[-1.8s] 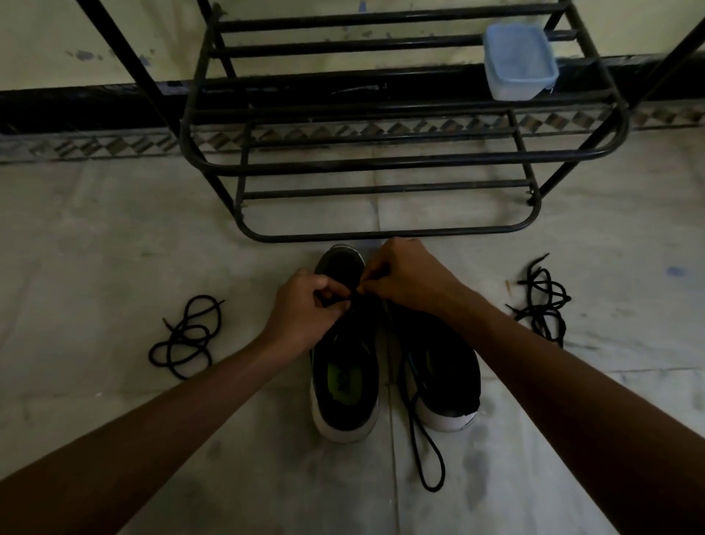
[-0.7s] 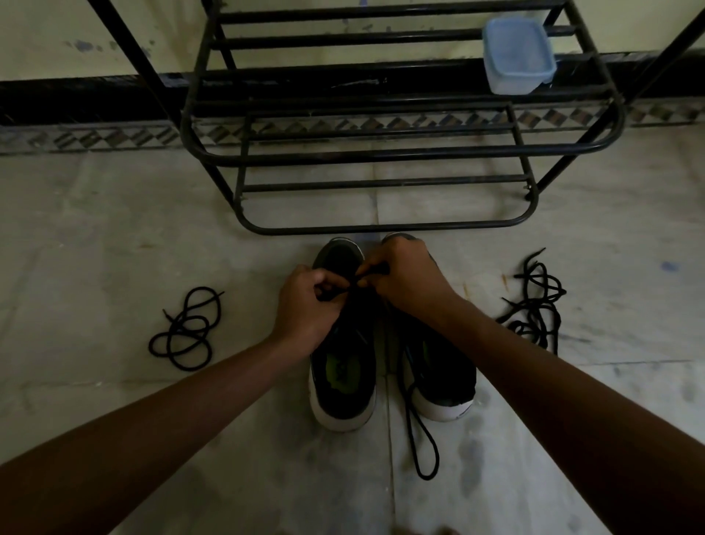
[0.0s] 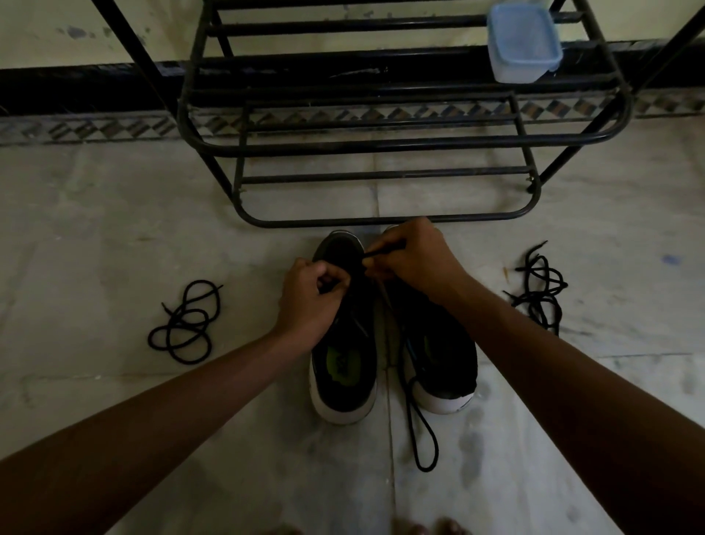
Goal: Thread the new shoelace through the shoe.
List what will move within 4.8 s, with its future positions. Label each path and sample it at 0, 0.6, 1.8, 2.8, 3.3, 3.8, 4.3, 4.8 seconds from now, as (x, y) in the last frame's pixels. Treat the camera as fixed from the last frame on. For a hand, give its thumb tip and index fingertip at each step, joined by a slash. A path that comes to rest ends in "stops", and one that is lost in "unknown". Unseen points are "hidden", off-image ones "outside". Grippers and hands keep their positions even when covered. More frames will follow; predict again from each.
right hand: (370, 260)/(369, 255) (369, 259)/(378, 271) (360, 265)/(365, 268) (367, 266)/(360, 264) (359, 269)/(351, 262) (354, 274)/(350, 270) (358, 272)/(361, 266) (354, 273)/(360, 270)

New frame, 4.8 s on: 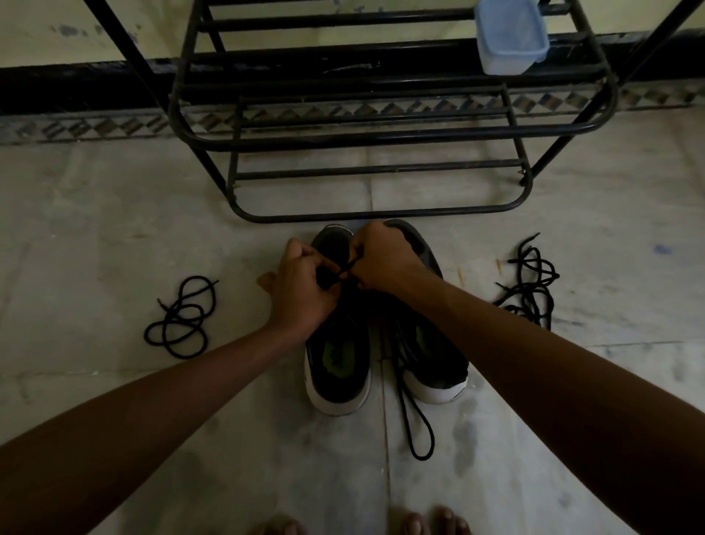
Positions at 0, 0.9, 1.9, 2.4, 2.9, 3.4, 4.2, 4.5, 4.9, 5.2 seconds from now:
black shoelace: (400, 375) (399, 374) (395, 363) (337, 308) (326, 301) (364, 291) (307, 252) (306, 268) (301, 256) (306, 254)
left hand: (341, 283)/(337, 271) (336, 284)/(334, 259) (275, 252)/(275, 256) (280, 259)/(273, 302) (297, 405)/(279, 428) (317, 346)/(301, 371) (239, 221)/(239, 218) (324, 277)/(322, 219) (275, 250)/(273, 252) (299, 248)/(300, 250)
right hand: (348, 267)/(353, 263) (347, 264)/(357, 259) (342, 232)/(339, 248) (340, 237)/(340, 251) (339, 242)/(340, 257) (337, 209)/(340, 249) (363, 218)/(360, 225) (337, 228)/(332, 226) (349, 236)/(345, 236) (338, 243)/(327, 218)

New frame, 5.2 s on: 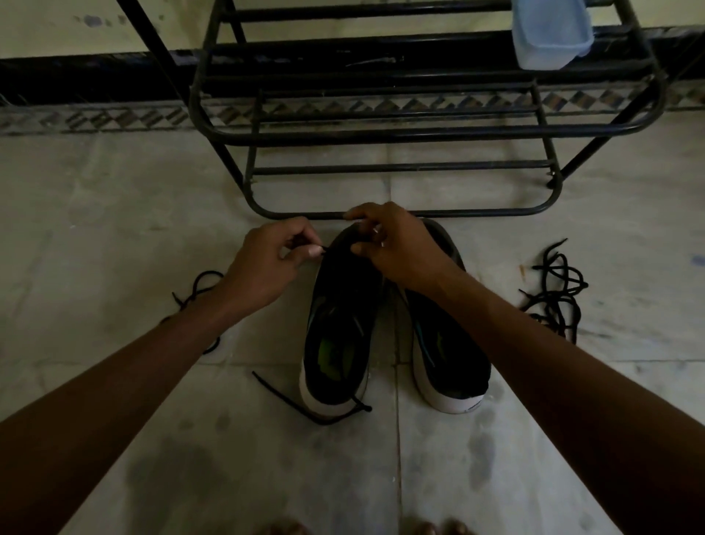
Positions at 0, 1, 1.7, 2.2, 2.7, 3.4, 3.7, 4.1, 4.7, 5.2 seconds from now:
black shoelace: (324, 254) (317, 259) (310, 283) (325, 255) (325, 261) (332, 267) (334, 266) (332, 266) (338, 271) (337, 271)
left hand: (316, 247)/(317, 249) (299, 242)/(297, 241) (317, 267)/(324, 258) (316, 252)/(321, 252) (326, 265)/(330, 264) (318, 265)/(325, 268) (328, 260)/(331, 265) (318, 264)/(325, 268) (333, 265)/(337, 267) (332, 270)/(333, 264)
right hand: (356, 244)/(346, 217) (363, 236)/(353, 233) (352, 282)/(350, 272) (373, 235)/(377, 232) (352, 281)/(350, 279) stops

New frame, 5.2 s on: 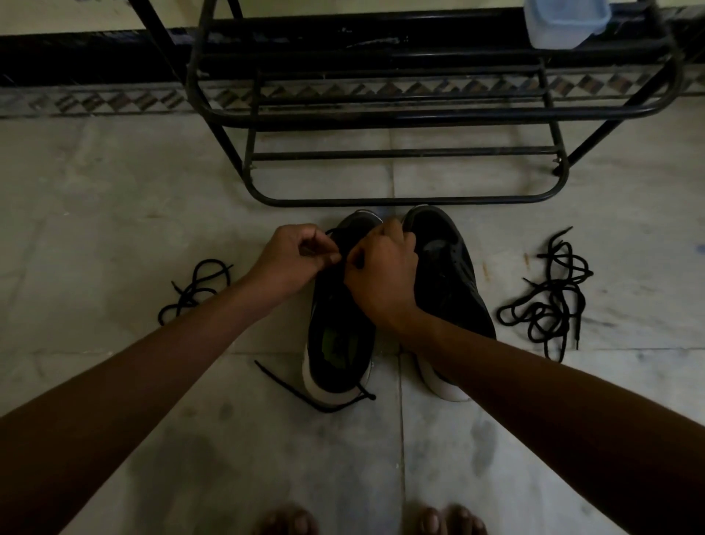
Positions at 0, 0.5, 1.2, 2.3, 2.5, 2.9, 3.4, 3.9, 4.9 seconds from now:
black shoelace: (340, 259) (347, 260) (368, 250) (362, 258) (358, 248) (364, 244) (307, 274) (304, 294) (275, 324)
left hand: (335, 258)/(336, 252) (335, 273)/(342, 252) (331, 284)/(338, 228) (340, 282)/(342, 232) (355, 287)/(364, 264) (377, 284)/(372, 203) (279, 240)/(291, 253) (306, 237)/(311, 243) (221, 295)/(225, 292)
right hand: (353, 265)/(350, 264) (359, 260)/(357, 256) (369, 207)/(377, 193) (362, 230)/(378, 238) (360, 207)/(359, 209) (354, 159)/(340, 173) (386, 207)/(380, 221) (354, 206)/(350, 205) (266, 378)/(261, 371)

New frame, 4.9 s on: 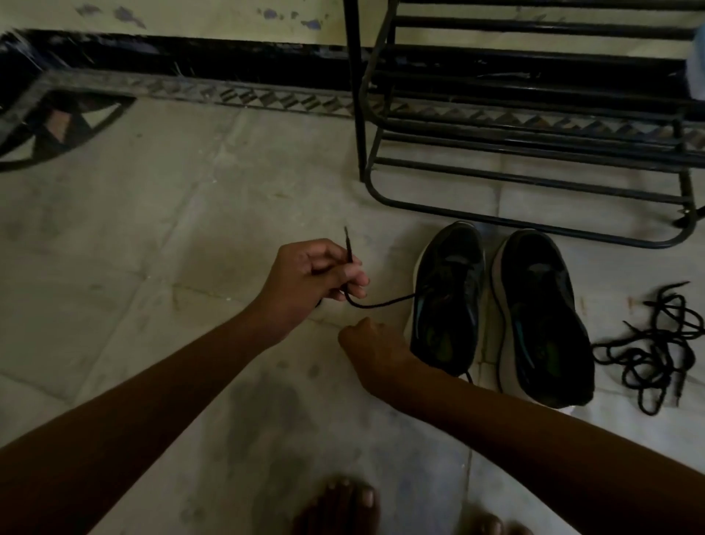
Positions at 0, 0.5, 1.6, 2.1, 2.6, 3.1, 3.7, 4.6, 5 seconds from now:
black shoelace: (391, 301) (404, 307) outside outside (549, 277) (422, 293) (416, 295) (413, 305) (419, 309)
black sneaker with white sole: (447, 303) (447, 303) (447, 303) (447, 303) (447, 303) (447, 303) (471, 304) (464, 308) (463, 310)
left hand: (353, 266)/(355, 265) (378, 259)/(378, 252) outside outside (531, 70)/(527, 85) (448, 256)/(463, 249) (451, 248)/(454, 252) (440, 273)/(441, 279) (456, 259)/(461, 271)
right hand: (356, 352)/(350, 345) (382, 406)/(389, 403) unknown

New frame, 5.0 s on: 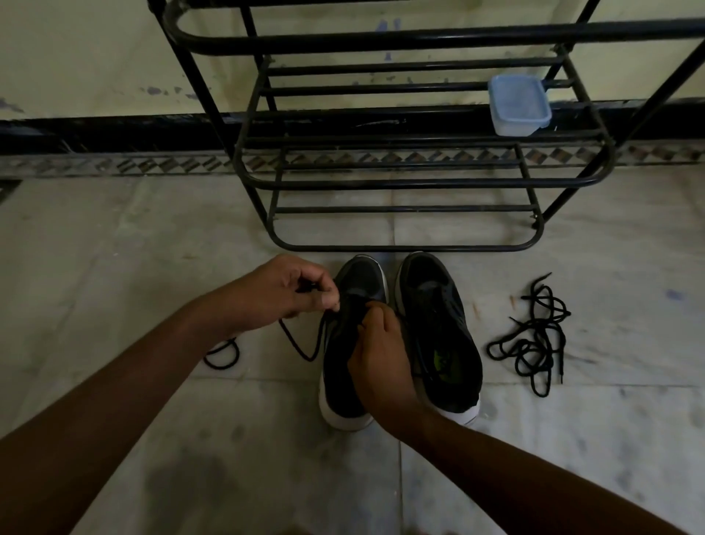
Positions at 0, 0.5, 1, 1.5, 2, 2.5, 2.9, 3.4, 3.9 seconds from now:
black shoelace: (318, 347) (348, 246) (356, 106) (363, 105) (363, 107) (357, 139) (350, 304) (342, 335) (390, 355)
left hand: (337, 296)/(339, 307) (313, 123)/(322, 129) outside outside outside outside (344, 238)/(343, 230) (352, 354)/(334, 335) (404, 400)/(399, 398)
right hand: (365, 330)/(361, 314) (391, 150)/(385, 150) outside outside outside outside (373, 229)/(383, 234) (378, 290)/(353, 260) (378, 287)/(376, 287)

